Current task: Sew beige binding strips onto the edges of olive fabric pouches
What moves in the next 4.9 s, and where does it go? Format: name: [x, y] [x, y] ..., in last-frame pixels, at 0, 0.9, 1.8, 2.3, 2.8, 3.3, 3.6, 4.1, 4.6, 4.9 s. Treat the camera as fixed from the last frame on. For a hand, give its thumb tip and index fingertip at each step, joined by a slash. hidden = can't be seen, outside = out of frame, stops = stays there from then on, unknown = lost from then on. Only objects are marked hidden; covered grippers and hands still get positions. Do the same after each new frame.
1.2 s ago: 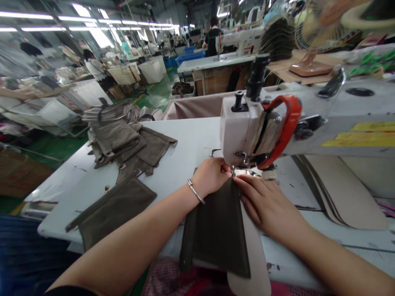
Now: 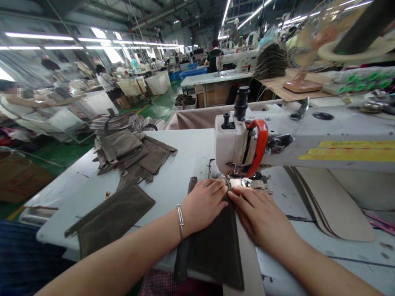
olive fabric zip pouch: [211, 233] [212, 236] [211, 228] [210, 222] [209, 213] [209, 206] [208, 199] [209, 186] [208, 173] [208, 171]
beige rounded strip: [246, 243] [246, 242] [245, 246] [242, 231] [240, 219] [240, 211] [238, 204] [237, 191] [236, 184] [235, 184]
left hand: [229, 205]/[231, 191] [229, 204]/[230, 189] [231, 249]/[234, 222] [230, 289]/[238, 280] [233, 273]/[234, 267] [229, 262]/[235, 255] [229, 252]/[235, 246] [227, 228]/[234, 222] [227, 212]/[233, 204] [227, 208]/[232, 201]
right hand: [240, 210]/[229, 194] [241, 211]/[230, 194] [248, 240]/[235, 218] [256, 268]/[236, 246] [257, 264]/[237, 241] [257, 261]/[238, 248] unknown

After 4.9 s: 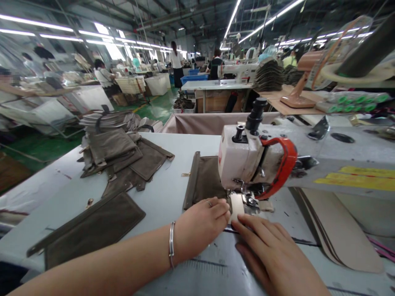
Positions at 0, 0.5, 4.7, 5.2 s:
olive fabric zip pouch: [207, 182] [207, 174] hidden hidden
beige rounded strip: [343, 229] [343, 229] [233, 246] [234, 243]
left hand: [226, 226]/[232, 218] [226, 216]/[231, 208] [226, 222]/[236, 208] [215, 228]/[228, 211]
right hand: [245, 246]/[235, 223] [239, 234]/[232, 209] unknown

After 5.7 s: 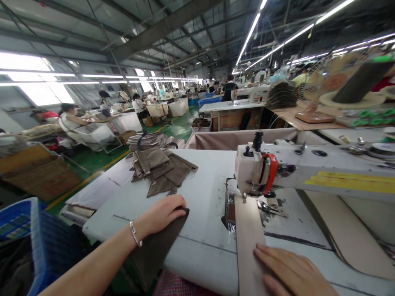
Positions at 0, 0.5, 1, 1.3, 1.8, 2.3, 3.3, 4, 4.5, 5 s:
olive fabric zip pouch: [157, 243] [226, 241] [230, 233] [231, 233] [231, 232] [233, 229] [230, 209] [228, 189] [227, 179] [227, 176]
beige rounded strip: [251, 245] [260, 249] [261, 244] [262, 243] [261, 244] [264, 249] [255, 216] [252, 202] stops
left hand: [188, 210]/[188, 210] [243, 204]/[242, 205] [241, 198]/[243, 200] [242, 200]/[243, 201] [244, 212]/[247, 206] [248, 290]/[257, 267] [245, 265]/[255, 260] [244, 226]/[248, 227] [243, 211]/[247, 210] [241, 205]/[246, 204]
right hand: [269, 263]/[257, 241] [257, 222]/[247, 206] [256, 221]/[248, 204] [258, 223]/[247, 208] [259, 223]/[247, 207] [267, 258]/[254, 237] [277, 271]/[254, 249] [262, 249]/[252, 228] [257, 230]/[249, 210] [254, 224]/[248, 204]

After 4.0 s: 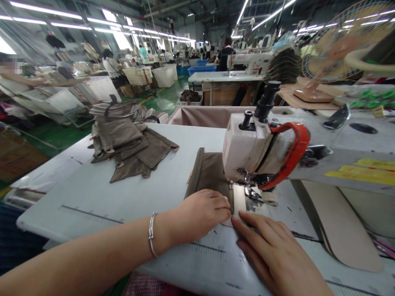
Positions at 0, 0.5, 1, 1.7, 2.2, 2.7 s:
olive fabric zip pouch: [210, 179] [210, 164] [211, 161] [210, 159] [207, 162] [200, 122]
beige rounded strip: [239, 196] [236, 190] [238, 189] [239, 189] [226, 186] [216, 123]
beige rounded strip: [344, 226] [344, 226] [344, 226] [344, 226] [339, 217] [324, 216]
left hand: [226, 220]/[230, 220] [227, 201]/[231, 199] [225, 193]/[231, 192] [224, 192]/[231, 192] [223, 191]/[231, 192] [215, 192]/[221, 182]
right hand: [245, 244]/[235, 222] [240, 222]/[234, 199] [237, 215]/[233, 192] [238, 215]/[233, 194] [335, 233]/[356, 215] [325, 232]/[356, 213]

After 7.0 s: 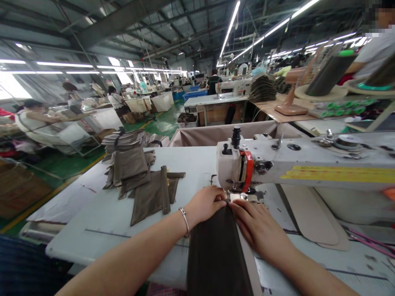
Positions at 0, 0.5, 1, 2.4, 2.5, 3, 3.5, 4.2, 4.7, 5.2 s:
olive fabric zip pouch: [216, 251] [214, 246] [216, 244] [214, 247] [214, 246] [213, 244] [214, 230] [211, 214] [212, 203] [211, 198]
beige rounded strip: [249, 255] [248, 254] [248, 250] [246, 254] [245, 251] [245, 250] [242, 233] [238, 217] [238, 208] [237, 205]
left hand: [226, 204]/[227, 203] [226, 199]/[228, 201] [227, 196]/[227, 197] [232, 224]/[232, 205] [232, 226]/[232, 206] [231, 222]/[232, 204] outside/[237, 275] [228, 261]/[236, 252] [229, 243]/[237, 237] [231, 238]/[236, 233]
right hand: [240, 221]/[232, 207] [239, 221]/[231, 202] [240, 219]/[232, 201] [247, 250]/[234, 229] [247, 251]/[234, 229] [245, 246]/[234, 225] [258, 265]/[239, 243] [258, 260]/[236, 240] [258, 259]/[240, 242] [256, 257]/[240, 237]

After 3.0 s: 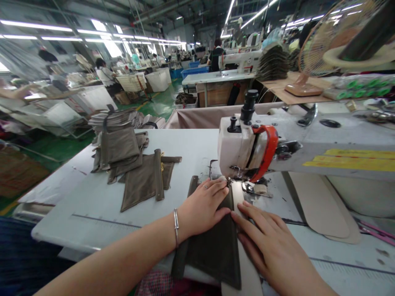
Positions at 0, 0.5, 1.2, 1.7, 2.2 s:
olive fabric zip pouch: [210, 234] [211, 219] [209, 202] [209, 190] [209, 185]
beige rounded strip: [244, 240] [242, 223] [239, 206] [238, 197] [238, 193]
left hand: [230, 211]/[232, 192] [227, 289]/[235, 267] [225, 253]/[234, 243] [228, 234]/[236, 227] [230, 229]/[236, 223]
right hand: [245, 235]/[233, 215] [257, 256]/[238, 234] [258, 250]/[236, 230] [258, 249]/[239, 232] [255, 247]/[239, 227]

